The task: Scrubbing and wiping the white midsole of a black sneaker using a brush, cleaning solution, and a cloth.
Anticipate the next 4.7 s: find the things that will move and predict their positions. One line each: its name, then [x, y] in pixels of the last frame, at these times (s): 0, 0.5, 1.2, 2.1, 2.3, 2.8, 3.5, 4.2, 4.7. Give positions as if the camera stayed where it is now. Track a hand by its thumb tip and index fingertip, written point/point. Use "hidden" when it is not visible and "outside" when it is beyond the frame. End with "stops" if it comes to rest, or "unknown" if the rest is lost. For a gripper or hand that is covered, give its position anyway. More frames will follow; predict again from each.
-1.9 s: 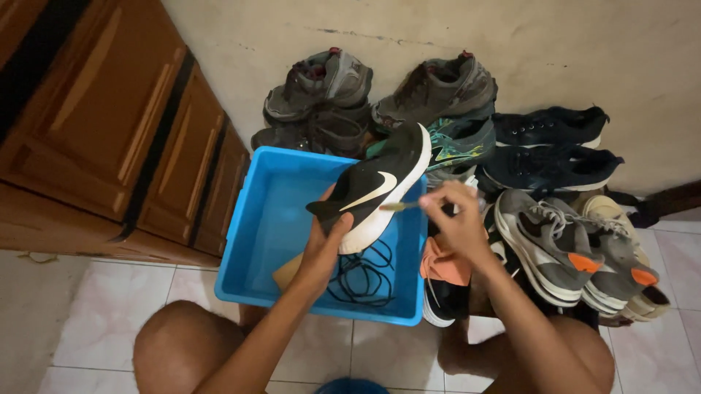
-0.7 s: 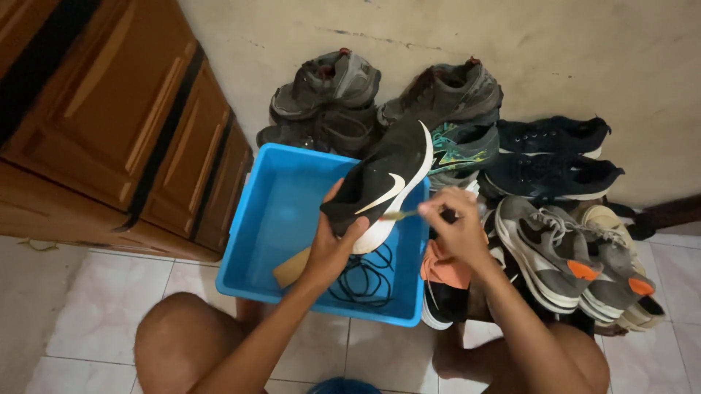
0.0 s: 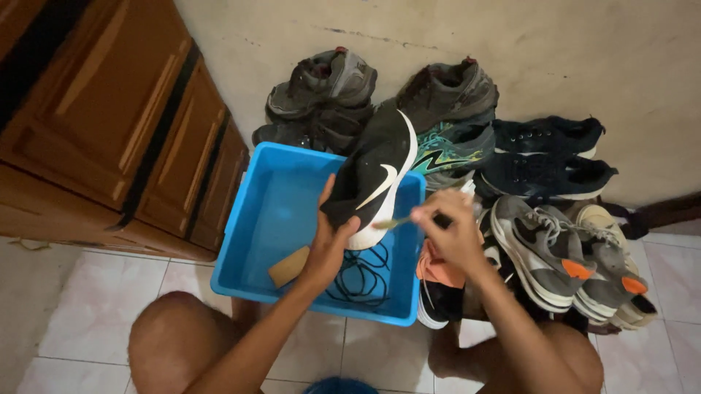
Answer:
black sneaker with white swoosh and midsole: [375, 176] [367, 177] [360, 180] stops
small toothbrush: [399, 221] [402, 216] [391, 234] [399, 228] [394, 238] [398, 235] [403, 231] [403, 233] [411, 224]
left hand: [359, 216]/[332, 178] [364, 220]/[335, 179] [367, 220]/[353, 205] [371, 221]/[357, 205] [370, 221]/[356, 205] [366, 218]/[353, 202] [363, 218]/[352, 205] [356, 217]/[347, 206] [363, 222]/[340, 207]

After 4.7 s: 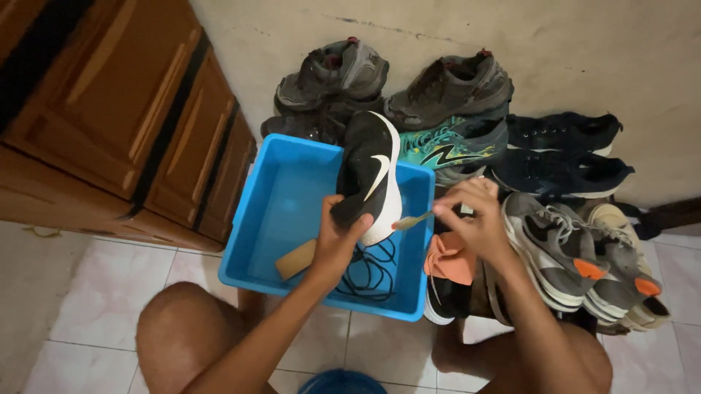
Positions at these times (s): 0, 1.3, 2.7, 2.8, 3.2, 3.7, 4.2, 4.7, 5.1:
black sneaker with white swoosh and midsole: [368, 176] [371, 177] [373, 180] [372, 180] [374, 182] [377, 181] [374, 182] [353, 164] [347, 163]
small toothbrush: [418, 219] [407, 228] [401, 228] [413, 211] [400, 223] [412, 207] [393, 229] [406, 203] [389, 213]
left hand: [370, 216]/[347, 201] [365, 212]/[351, 204] [368, 209]/[348, 206] [370, 210]/[348, 207] [369, 213]/[348, 208] [374, 213]/[350, 208] [369, 208]/[348, 204] [341, 196]/[322, 189] [337, 192]/[317, 189]
right hand: [427, 211]/[432, 211] [416, 216]/[420, 216] [412, 213]/[416, 215] [418, 205]/[423, 208] [411, 210]/[415, 213] [418, 203]/[423, 207] [409, 212]/[415, 217] [427, 206]/[428, 206] [406, 227]/[397, 224]

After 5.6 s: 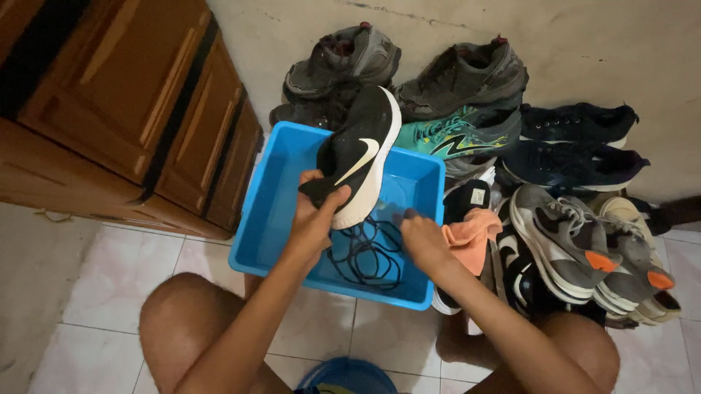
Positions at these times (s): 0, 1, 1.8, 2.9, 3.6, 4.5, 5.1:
black sneaker with white swoosh and midsole: [358, 156] [351, 149] [353, 151] [383, 165] [390, 172] stops
small toothbrush: [396, 212] [402, 195] [406, 204] [412, 205] [422, 206] [424, 202] [425, 199]
left hand: [349, 183]/[329, 180] [339, 176]/[321, 173] [340, 180]/[321, 177] [368, 192]/[348, 186] [371, 199]/[352, 192] stops
right hand: [412, 230]/[399, 230] [435, 206]/[423, 203] [432, 204]/[425, 207] [424, 204]/[425, 206] [429, 199]/[434, 199] [431, 194]/[435, 193] [435, 191]/[439, 189]

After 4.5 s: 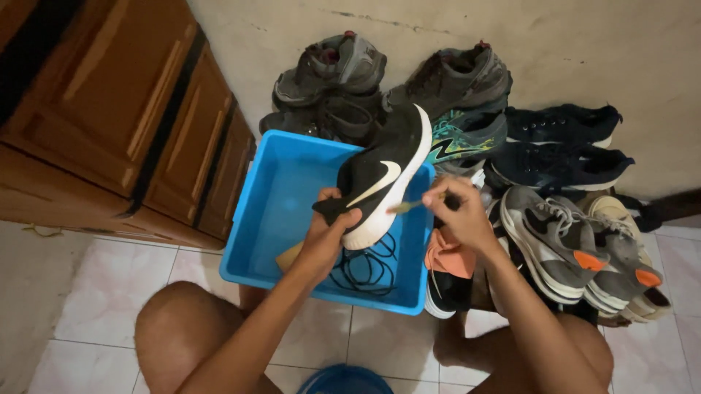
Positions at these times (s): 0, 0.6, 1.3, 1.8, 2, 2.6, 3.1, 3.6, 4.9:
black sneaker with white swoosh and midsole: [381, 177] [382, 177] [379, 174] [380, 178] [380, 179] [382, 179] [371, 176] [359, 169] [358, 168]
small toothbrush: [413, 205] [414, 202] [420, 184] [413, 195] [411, 205] [396, 219] [397, 223] [409, 209] [397, 223]
left hand: [359, 205]/[343, 199] [359, 206]/[342, 199] [355, 203]/[341, 196] [357, 205]/[344, 201] [358, 205]/[343, 200] [364, 205]/[345, 198] [363, 200]/[344, 199] [371, 206]/[353, 200] [381, 208]/[358, 207]
right hand: [419, 197]/[424, 196] [423, 194]/[427, 192] [427, 187]/[429, 186] [425, 191]/[429, 189] [423, 195]/[428, 192] [409, 206]/[413, 204] [409, 208]/[415, 209] [414, 204]/[422, 204] [409, 212]/[418, 211]

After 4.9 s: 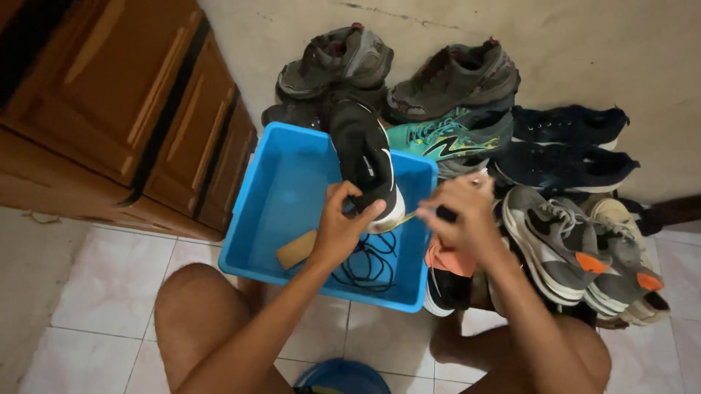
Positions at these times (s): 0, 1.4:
small toothbrush: [403, 220] [418, 218]

